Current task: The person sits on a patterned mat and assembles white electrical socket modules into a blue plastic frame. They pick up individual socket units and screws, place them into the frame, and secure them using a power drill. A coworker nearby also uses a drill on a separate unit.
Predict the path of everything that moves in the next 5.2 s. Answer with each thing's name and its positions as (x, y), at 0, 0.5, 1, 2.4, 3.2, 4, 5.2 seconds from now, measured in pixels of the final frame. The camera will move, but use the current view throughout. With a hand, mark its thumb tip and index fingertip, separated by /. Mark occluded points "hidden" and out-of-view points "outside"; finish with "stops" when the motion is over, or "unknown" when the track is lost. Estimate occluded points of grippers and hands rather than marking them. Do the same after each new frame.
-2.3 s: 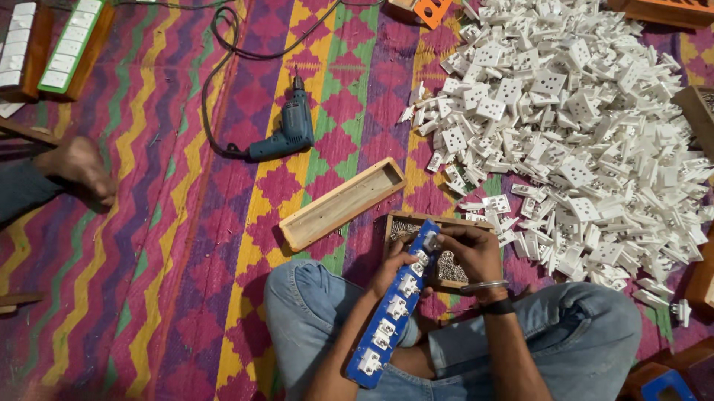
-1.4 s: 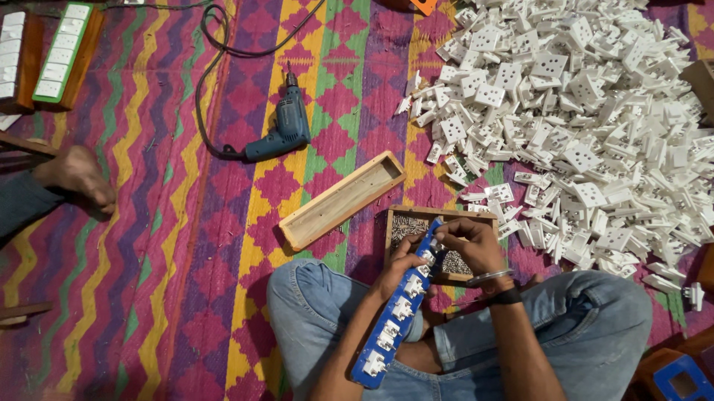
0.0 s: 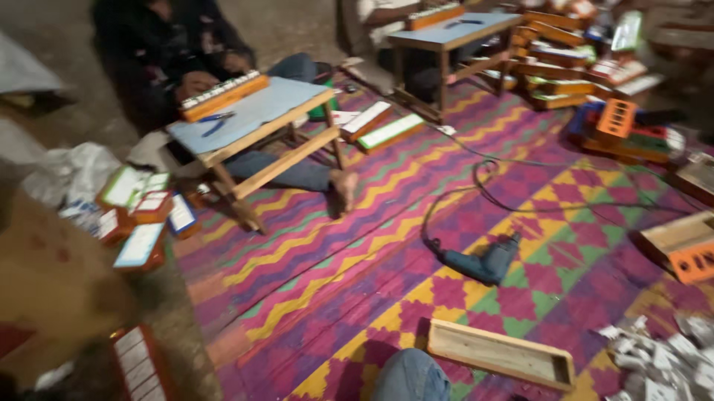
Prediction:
blue faceplate filled with white sockets: hidden hidden hidden (443, 216) hidden hidden (407, 248)
long wooden switchboard box: (500, 354) (500, 354) (500, 354) (456, 226) hidden hidden (444, 265)
long wooden switchboard box: hidden hidden hidden hidden outside outside (515, 331)

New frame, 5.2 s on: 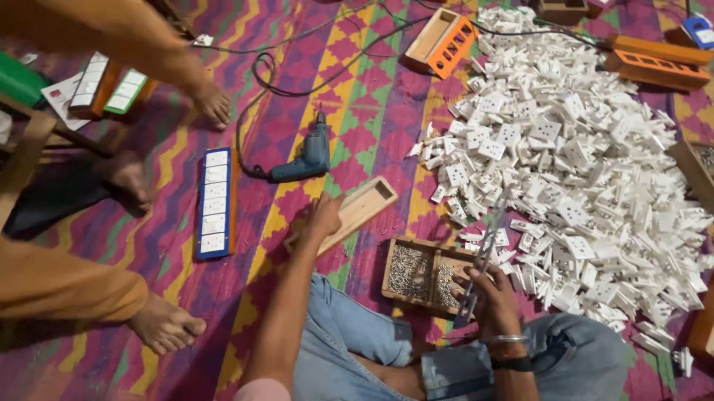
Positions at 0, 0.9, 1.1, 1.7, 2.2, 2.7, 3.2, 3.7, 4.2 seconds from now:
blue plastic frame with square openings: (482, 258) (439, 281) (470, 254) (433, 199) (431, 211) (456, 229) (455, 234) (433, 210) (426, 206)
white socket module: hidden hidden hidden hidden hidden (412, 245) (412, 250) (388, 240) (389, 234)
left hand: (334, 215)/(347, 196) (415, 283)/(431, 267) (376, 233)/(421, 242) (350, 207)/(382, 199) (362, 215)/(390, 210) (395, 224)/(425, 225) (413, 239)/(424, 226) (390, 230)/(394, 215) (386, 223)/(395, 209)
right hand: (475, 273)/(476, 263) (485, 252)/(479, 247) (530, 255)/(519, 252) (507, 240)/(505, 237) (561, 203)/(567, 201) (421, 256)/(420, 247) (416, 259)/(429, 257) (415, 281)/(409, 268) (425, 266)/(420, 263)

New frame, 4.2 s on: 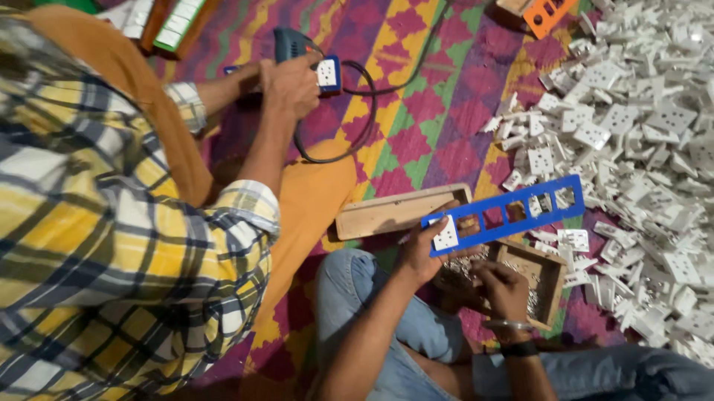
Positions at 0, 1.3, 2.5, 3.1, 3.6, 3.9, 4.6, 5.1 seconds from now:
blue plastic frame with square openings: (502, 215) (484, 204) (534, 239) (514, 237) (505, 212) (503, 208) (553, 239) (533, 247)
white socket module: (444, 233) (432, 231) (466, 252) (460, 251) (437, 239) (434, 231) (482, 260) (473, 275)
left hand: (443, 221)/(455, 204) (425, 216)/(438, 198) (459, 231)/(483, 227) (452, 234)/(469, 224) (416, 217)/(444, 206) (414, 213)/(444, 202) (467, 286)/(487, 269) (462, 277)/(465, 261)
right hand: (481, 271)/(475, 266) (461, 274)/(464, 267) (475, 253)/(475, 245) (486, 260)/(493, 264) (488, 274)/(492, 272) (477, 274)/(485, 269) (546, 252)/(537, 255) (524, 238)/(511, 244)

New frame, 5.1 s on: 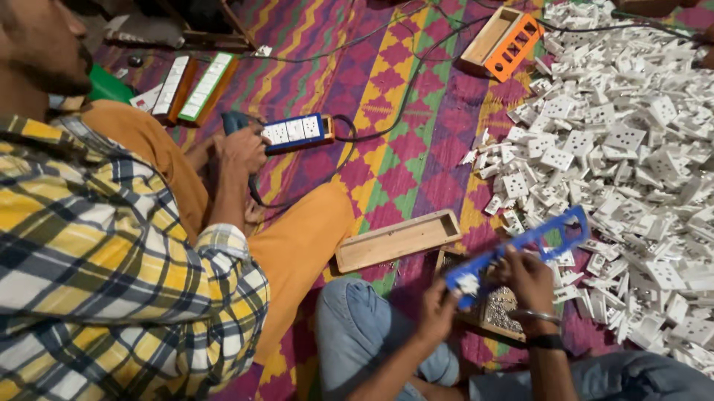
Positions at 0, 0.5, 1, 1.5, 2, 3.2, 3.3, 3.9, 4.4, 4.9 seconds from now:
blue plastic frame with square openings: (518, 255) (456, 202) (483, 217) (499, 225) (495, 222) (476, 216) (478, 216) (474, 218) (474, 217) (487, 223)
white socket module: (466, 285) (427, 253) (446, 261) (460, 267) (459, 266) (451, 260) (452, 258) (453, 258) (449, 259) (459, 261)
left hand: (457, 287)/(458, 273) (421, 261)/(420, 249) (439, 268)/(436, 253) (453, 275)/(448, 259) (454, 276)/(448, 261) (448, 270)/(439, 257) (448, 269)/(440, 257) (447, 269)/(438, 257) (444, 269)/(437, 254) (454, 273)/(449, 257)
right hand: (508, 247)/(498, 254) (489, 301)/(492, 296) (499, 309)/(503, 311) (475, 279)/(471, 278) (472, 275)/(472, 275) (462, 289)/(476, 263) (457, 292)/(464, 269) (455, 291)/(466, 264) (500, 308)/(500, 299) (496, 290)/(496, 288)

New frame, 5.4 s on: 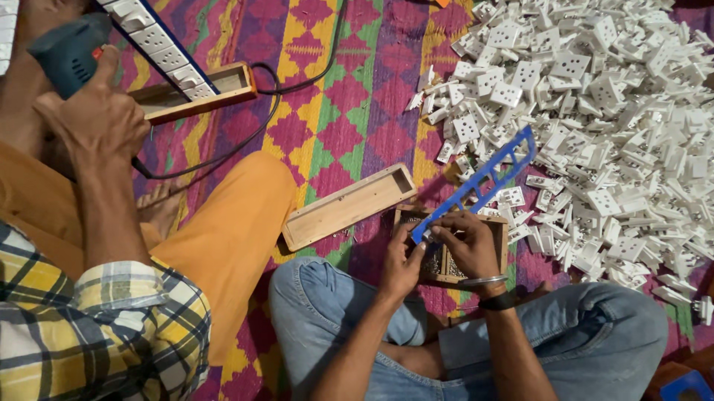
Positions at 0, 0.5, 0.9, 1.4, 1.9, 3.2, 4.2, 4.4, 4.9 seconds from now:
right hand: (436, 230)/(435, 223) (431, 231)/(435, 229) (437, 219)/(442, 224) (441, 223)/(449, 223) (441, 225)/(445, 221) (450, 223)/(462, 223) (452, 223)/(463, 223) (451, 223)/(463, 224) (475, 211)/(473, 214)

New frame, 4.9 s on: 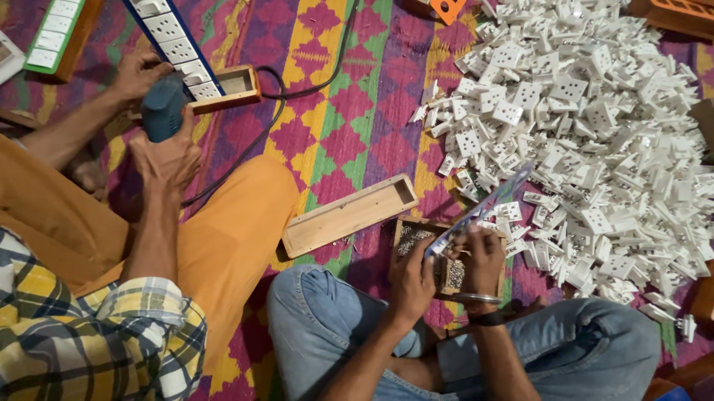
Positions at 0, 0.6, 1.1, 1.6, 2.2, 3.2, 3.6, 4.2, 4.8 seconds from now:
blue plastic frame with square openings: (480, 209) (430, 191) (431, 186) (442, 194) (462, 206) (455, 197) (447, 198) (469, 211) (464, 209)
white socket module: (438, 245) (382, 237) (385, 232) (394, 233) hidden (404, 221) (401, 228) (420, 231) (416, 231)
small white switch module: hidden hidden hidden hidden (444, 220) (410, 230) hidden hidden hidden
white socket module: hidden hidden hidden hidden hidden hidden hidden (443, 235) (429, 224)
left hand: (430, 260)/(434, 242) (401, 237)/(375, 199) (401, 233)/(376, 201) (406, 235)/(385, 199) (405, 238)/(402, 203) (400, 233)/(396, 198) (408, 237)/(387, 199) (406, 242)/(412, 205) (403, 238)/(408, 206)
right hand: (474, 229)/(472, 231) (473, 209)/(468, 221) (511, 207)/(521, 196) (519, 198)/(532, 183) (445, 230)/(451, 206) (427, 228)/(430, 223) (470, 216)/(494, 222) (451, 232)/(449, 222) (426, 231)/(434, 218)

